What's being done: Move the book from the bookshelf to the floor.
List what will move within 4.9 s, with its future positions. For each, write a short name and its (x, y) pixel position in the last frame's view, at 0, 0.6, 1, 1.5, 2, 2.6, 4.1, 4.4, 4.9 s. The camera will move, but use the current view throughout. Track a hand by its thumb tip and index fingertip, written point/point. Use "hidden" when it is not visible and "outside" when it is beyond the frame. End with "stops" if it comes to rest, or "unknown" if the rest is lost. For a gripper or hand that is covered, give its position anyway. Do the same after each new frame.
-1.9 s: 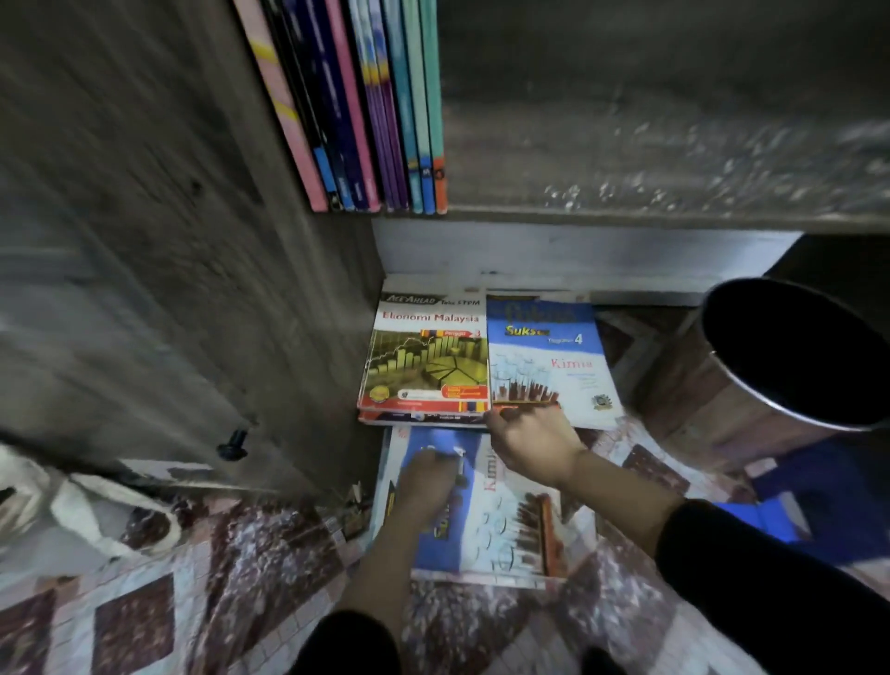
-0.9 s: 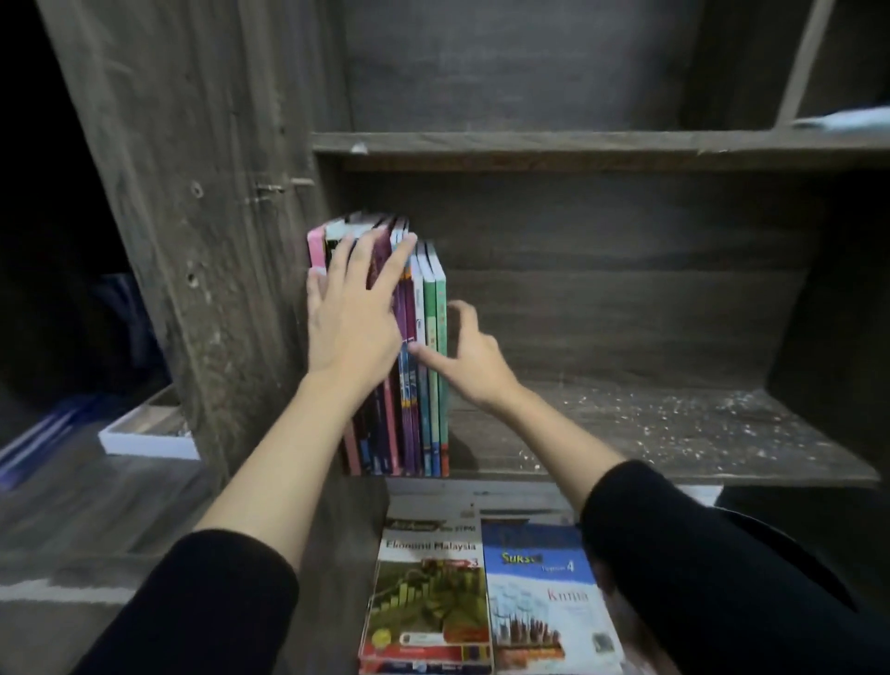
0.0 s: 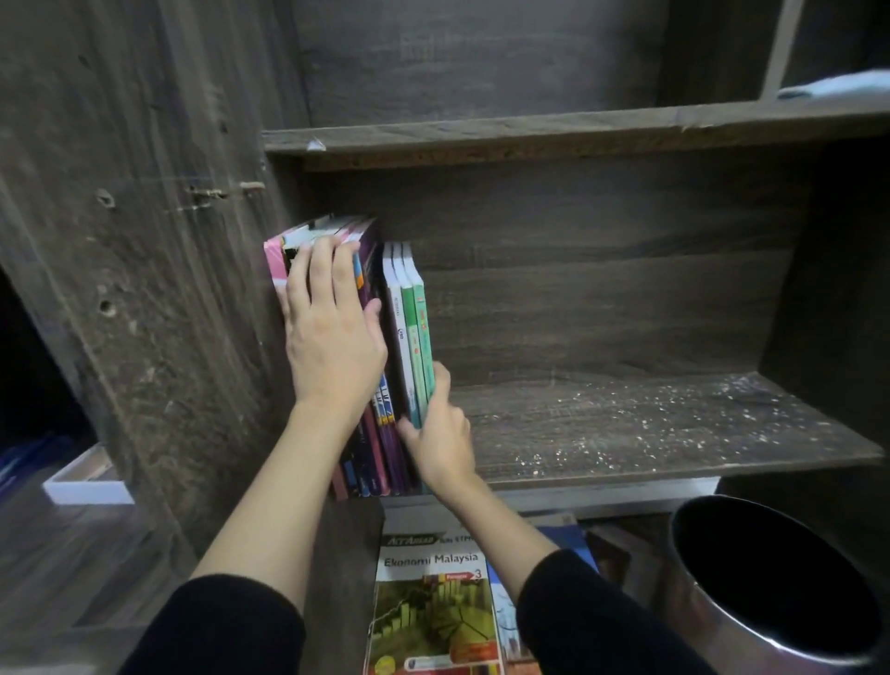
stack of green OMG workbooks: (412, 348) (403, 361) (410, 388) (382, 396) (413, 460) (375, 412) (413, 380) (408, 377) (426, 377)
left hand: (369, 304)/(336, 246) (447, 365)/(370, 332) (402, 374)/(371, 361) (371, 414)/(314, 407) (381, 483)/(340, 476) (360, 427)/(306, 436) (356, 439)/(343, 417) (371, 455)/(356, 458) (390, 438)/(374, 443)
right hand: (407, 416)/(434, 358) (400, 470)/(419, 396) (437, 382)/(447, 344) (463, 383)/(450, 368) (502, 421)/(485, 406) (412, 362)/(404, 370) (388, 454)/(416, 388) (390, 452)/(414, 387) (415, 456)/(431, 380)

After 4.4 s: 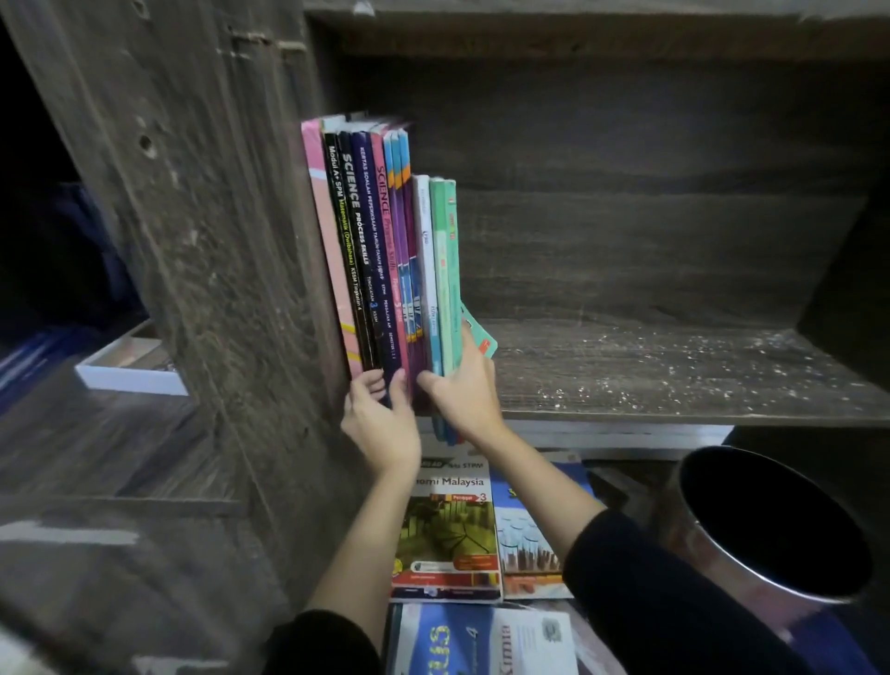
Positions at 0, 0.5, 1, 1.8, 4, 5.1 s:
stack of green OMG workbooks: (444, 295) (462, 296) (461, 299) (472, 313) hidden (484, 629)
left hand: (398, 372)/(381, 375) (418, 357)/(401, 361) (430, 342)/(387, 337) (479, 323)/(423, 289) unknown
right hand: (417, 370)/(445, 309) (443, 377)/(463, 303) (449, 378)/(480, 324) (524, 390)/(517, 335) unknown

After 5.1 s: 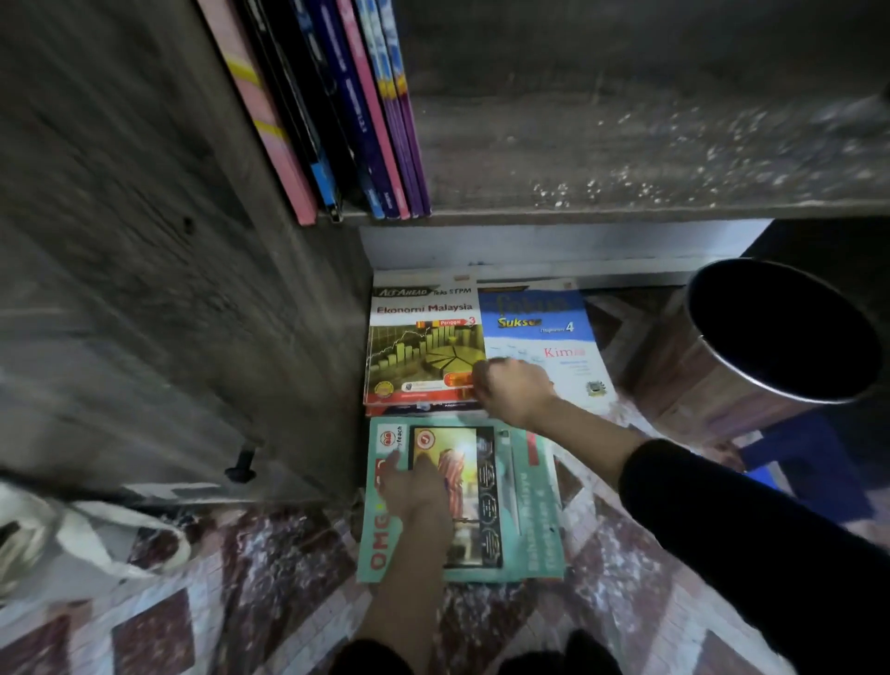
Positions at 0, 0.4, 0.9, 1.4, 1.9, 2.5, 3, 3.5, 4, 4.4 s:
stack of purple notebooks: (389, 111) (389, 111) (389, 111) outside outside outside outside outside outside outside

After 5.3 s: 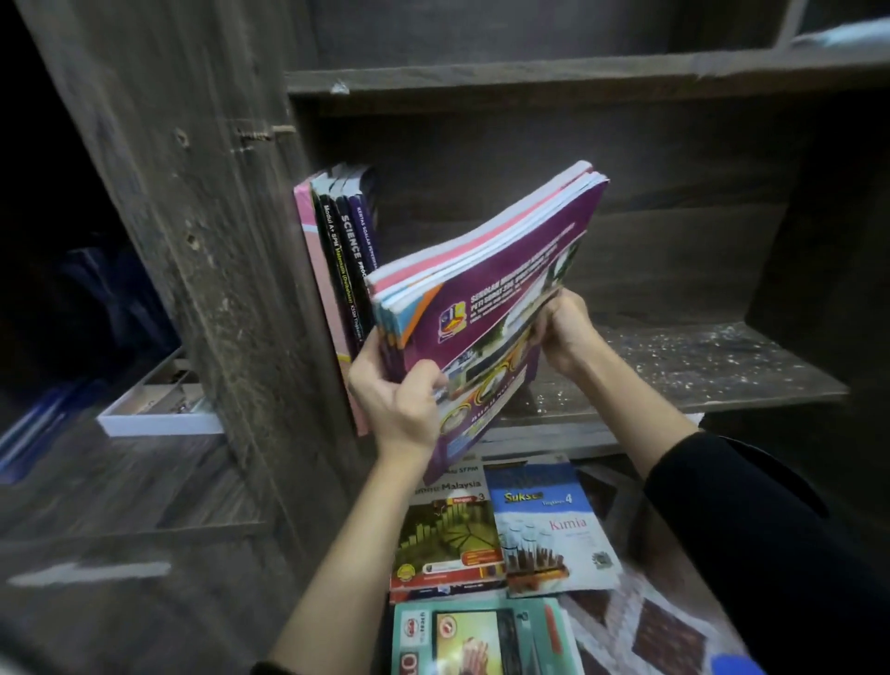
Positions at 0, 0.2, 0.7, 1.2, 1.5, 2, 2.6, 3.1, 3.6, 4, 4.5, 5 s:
stack of purple notebooks: (484, 323) (592, 360) (819, 645) outside outside outside outside stops
stack of thick books with navy Pengajian Am cover: (341, 285) (341, 285) (341, 285) (341, 285) (341, 285) (341, 285) (341, 285) (341, 285) (355, 286) (358, 290) (363, 289) (376, 287)
left hand: (436, 368)/(431, 330) (488, 382)/(487, 350) (651, 574)/(643, 566) outside outside outside (647, 576)/(654, 578) (466, 366)/(470, 339) (343, 368)/(326, 300) (349, 367)/(332, 304) (370, 365)/(325, 317) (374, 338)/(368, 315)
right hand: (539, 339)/(524, 307) (607, 364)/(608, 343) (830, 628)/(817, 614) outside outside outside (707, 585)/(699, 576) (573, 409)/(567, 402) (372, 375)/(404, 324) (368, 367)/(399, 324) (364, 383)/(394, 318) (381, 382)/(412, 326)

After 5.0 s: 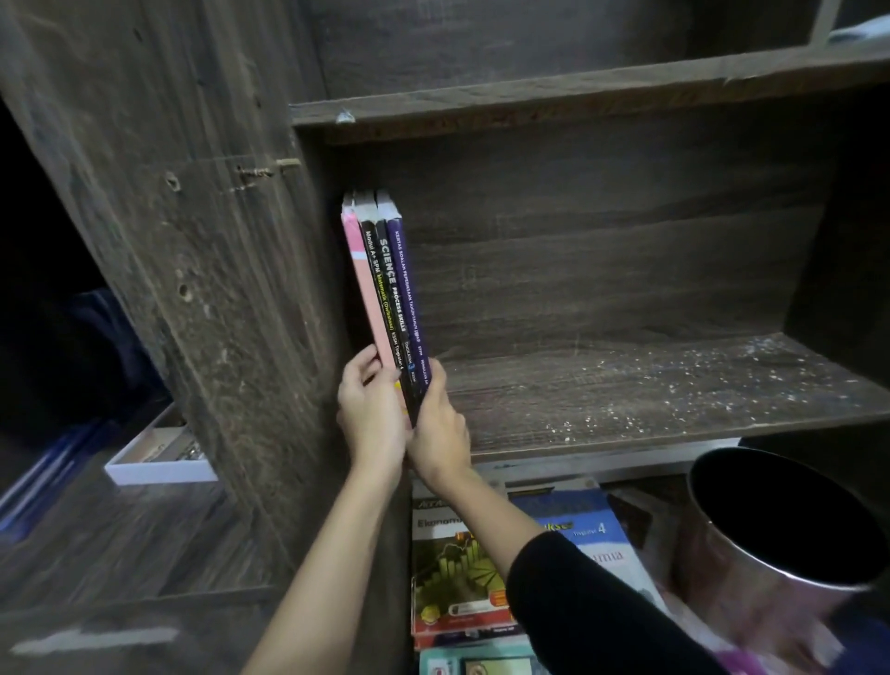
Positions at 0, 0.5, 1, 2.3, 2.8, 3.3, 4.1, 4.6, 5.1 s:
stack of thick books with navy Pengajian Am cover: (389, 313) (376, 324) (389, 333) (775, 560) outside outside outside outside outside
left hand: (389, 371)/(381, 346) (415, 356)/(358, 339) (424, 437)/(349, 402) (696, 639)/(658, 571) outside outside outside outside (765, 565)/(765, 547)
right hand: (398, 415)/(428, 355) (409, 459)/(423, 386) (463, 324)/(470, 274) (888, 581)/(877, 562) outside outside outside outside (866, 581)/(838, 559)

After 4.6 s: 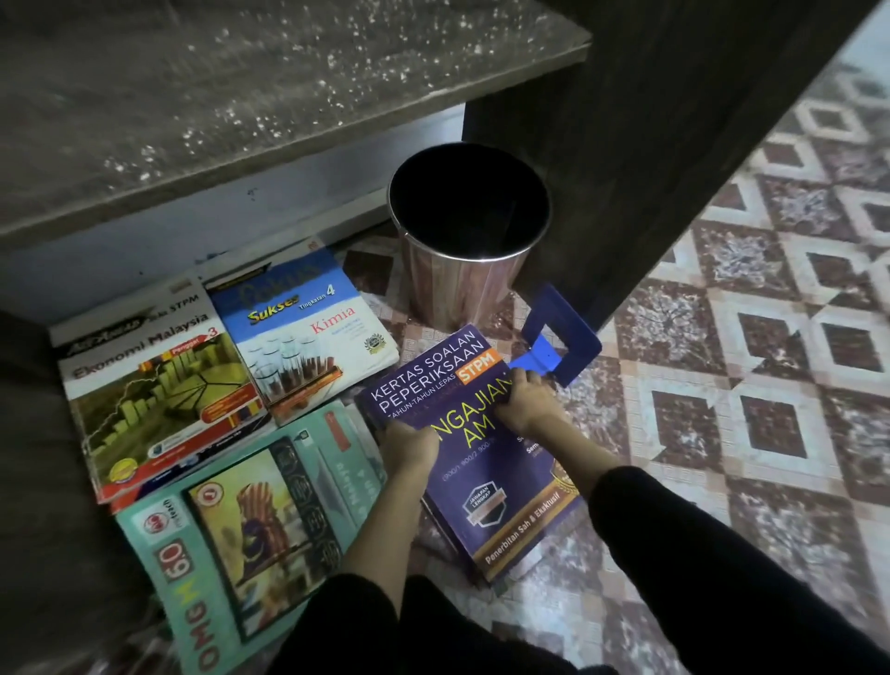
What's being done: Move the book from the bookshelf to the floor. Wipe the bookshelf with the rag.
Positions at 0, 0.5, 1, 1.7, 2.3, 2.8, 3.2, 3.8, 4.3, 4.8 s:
stack of thick books with navy Pengajian Am cover: (470, 452) (506, 380) stops
light blue rag: hidden hidden hidden hidden hidden hidden (690, 8) (562, 198) (593, 132) (528, 181)
left hand: (422, 437)/(414, 429) (449, 273)/(452, 254) outside unknown
right hand: (495, 407)/(512, 377) (531, 255)/(513, 241) outside unknown

